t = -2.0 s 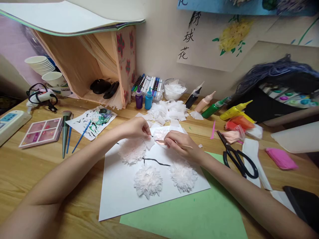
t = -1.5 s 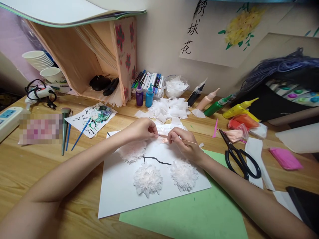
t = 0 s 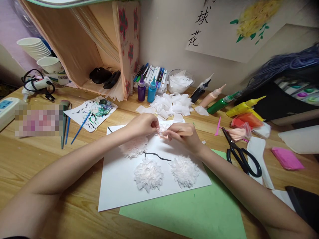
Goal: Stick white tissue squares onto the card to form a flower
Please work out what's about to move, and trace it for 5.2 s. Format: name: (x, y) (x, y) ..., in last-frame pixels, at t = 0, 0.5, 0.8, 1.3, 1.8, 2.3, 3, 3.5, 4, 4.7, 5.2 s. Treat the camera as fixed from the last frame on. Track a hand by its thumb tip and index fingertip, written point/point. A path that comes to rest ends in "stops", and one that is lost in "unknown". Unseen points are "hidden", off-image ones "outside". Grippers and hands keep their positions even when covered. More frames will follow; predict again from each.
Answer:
wooden sculpting tool: (175, 133) (177, 130) (174, 129) (179, 128) (173, 129) (172, 132) (172, 129) (180, 127) (176, 128) (172, 130) (175, 127)
right hand: (164, 130)/(167, 140) (167, 125)/(169, 137) (165, 126)/(167, 137) (171, 122)/(168, 136) (165, 125)/(166, 138) (163, 128)/(164, 139) (164, 124)/(165, 137) (174, 118)/(170, 134) (169, 120)/(167, 135) (166, 123)/(165, 136) (168, 121)/(166, 135)

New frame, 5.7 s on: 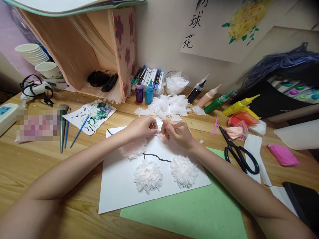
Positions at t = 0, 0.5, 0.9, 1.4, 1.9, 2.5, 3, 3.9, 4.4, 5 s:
wooden sculpting tool: (172, 127) (196, 129) (194, 129) (193, 131) (194, 127) (195, 129) (193, 130) (181, 137) (181, 136) (178, 144)
white tissue square: hidden (148, 119) (147, 118) (146, 102) (145, 111) (157, 125) (163, 134) (161, 141) (161, 137) (159, 137)
left hand: (156, 131)/(156, 132) (145, 115)/(144, 113) (143, 116)/(144, 116) (145, 103)/(143, 104) (147, 114)/(144, 109) (159, 131)/(154, 129) (162, 139)/(157, 140) (157, 138)/(158, 141) (155, 133)/(155, 134) (156, 133)/(155, 134)
right hand: (165, 121)/(165, 135) (199, 117)/(189, 135) (195, 118)/(186, 134) (194, 119)/(184, 135) (188, 120)/(182, 126) (191, 120)/(183, 126) (190, 122)/(180, 129) (175, 135)/(172, 139) (177, 135)/(174, 140) (172, 143)/(168, 146)

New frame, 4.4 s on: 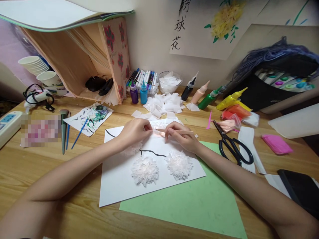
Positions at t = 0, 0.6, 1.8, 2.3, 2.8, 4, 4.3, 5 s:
wooden sculpting tool: (174, 131) (171, 139) (170, 133) (172, 131) (171, 133) (172, 131) (170, 131) (166, 133)
right hand: (170, 130)/(168, 136) (166, 138)/(163, 142) (165, 133)/(159, 135) (166, 130)/(160, 133) (166, 133)/(159, 134) (166, 130)/(159, 135) (164, 130)/(158, 135) (162, 133)/(158, 136)

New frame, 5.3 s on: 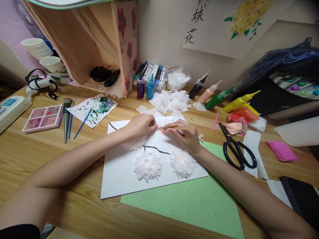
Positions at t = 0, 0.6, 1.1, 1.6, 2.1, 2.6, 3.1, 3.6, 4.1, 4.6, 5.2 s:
wooden sculpting tool: (173, 131) (186, 124) (187, 123) (187, 123) (186, 123) (181, 127) (178, 127) (178, 132) (176, 130) stops
white tissue square: hidden hidden (148, 113) (145, 110) (140, 105) (157, 135) (159, 131) stops
left hand: (157, 126)/(153, 129) (155, 119)/(151, 124) (146, 115)/(145, 112) (142, 109)/(143, 106) (138, 101)/(138, 103) (157, 130)/(156, 131) (157, 130)/(156, 132) (157, 127)/(157, 129) stops
right hand: (169, 129)/(165, 132) (181, 122)/(174, 128) (181, 122)/(174, 128) (181, 122)/(173, 128) (181, 122)/(174, 128) (172, 127)/(167, 133) (171, 128)/(166, 132) (171, 133)/(165, 133) (169, 132)/(165, 133) (168, 131)/(163, 129) (169, 130)/(163, 130)

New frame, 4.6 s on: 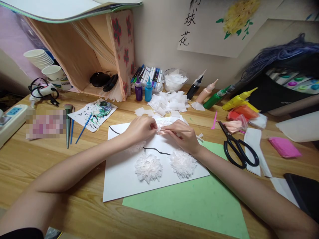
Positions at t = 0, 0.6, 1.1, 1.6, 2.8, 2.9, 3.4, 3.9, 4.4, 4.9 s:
wooden sculpting tool: (174, 130) (174, 130) (175, 128) (176, 128) (183, 122) (183, 121) (182, 122) (183, 123) (177, 129) (178, 127)
white tissue square: (149, 112) (149, 112) (149, 112) (149, 112) (149, 112) (149, 112) (141, 114) (142, 108) (145, 106) (142, 109)
left hand: (155, 129)/(155, 130) (156, 129)/(155, 130) (156, 129)/(155, 130) (156, 129)/(156, 130) (141, 114)/(138, 110) (141, 113)/(138, 109) (140, 111)/(137, 111) (140, 103)/(138, 107) (146, 104)/(142, 105) (141, 108)/(140, 109)
right hand: (167, 132)/(162, 130) (167, 131)/(162, 131) (168, 130)/(163, 131) (169, 129)/(163, 131) (176, 123)/(170, 127) (176, 123)/(170, 127) (175, 124)/(170, 129) (176, 124)/(169, 129) (170, 130)/(165, 134) (172, 127)/(167, 134)

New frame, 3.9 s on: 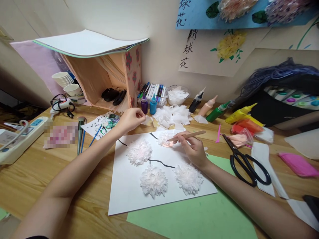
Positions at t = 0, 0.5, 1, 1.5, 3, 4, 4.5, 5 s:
wooden sculpting tool: (186, 136) (181, 142) (182, 140) (182, 138) (185, 145) (182, 144) (184, 140) (180, 144)
white tissue square: (148, 121) (151, 120) (148, 122) (163, 147) stops
left hand: (146, 117)/(144, 119) (151, 118)/(148, 118) (147, 121)/(146, 122) (163, 144)/(164, 146) (155, 136)/(153, 136) stops
right hand: (180, 137)/(174, 141) (175, 143)/(170, 147) (176, 140)/(172, 146) (175, 139)/(169, 144) (177, 144)/(173, 146) (174, 145)/(170, 146) (176, 141)/(172, 145) (173, 145)/(169, 146)

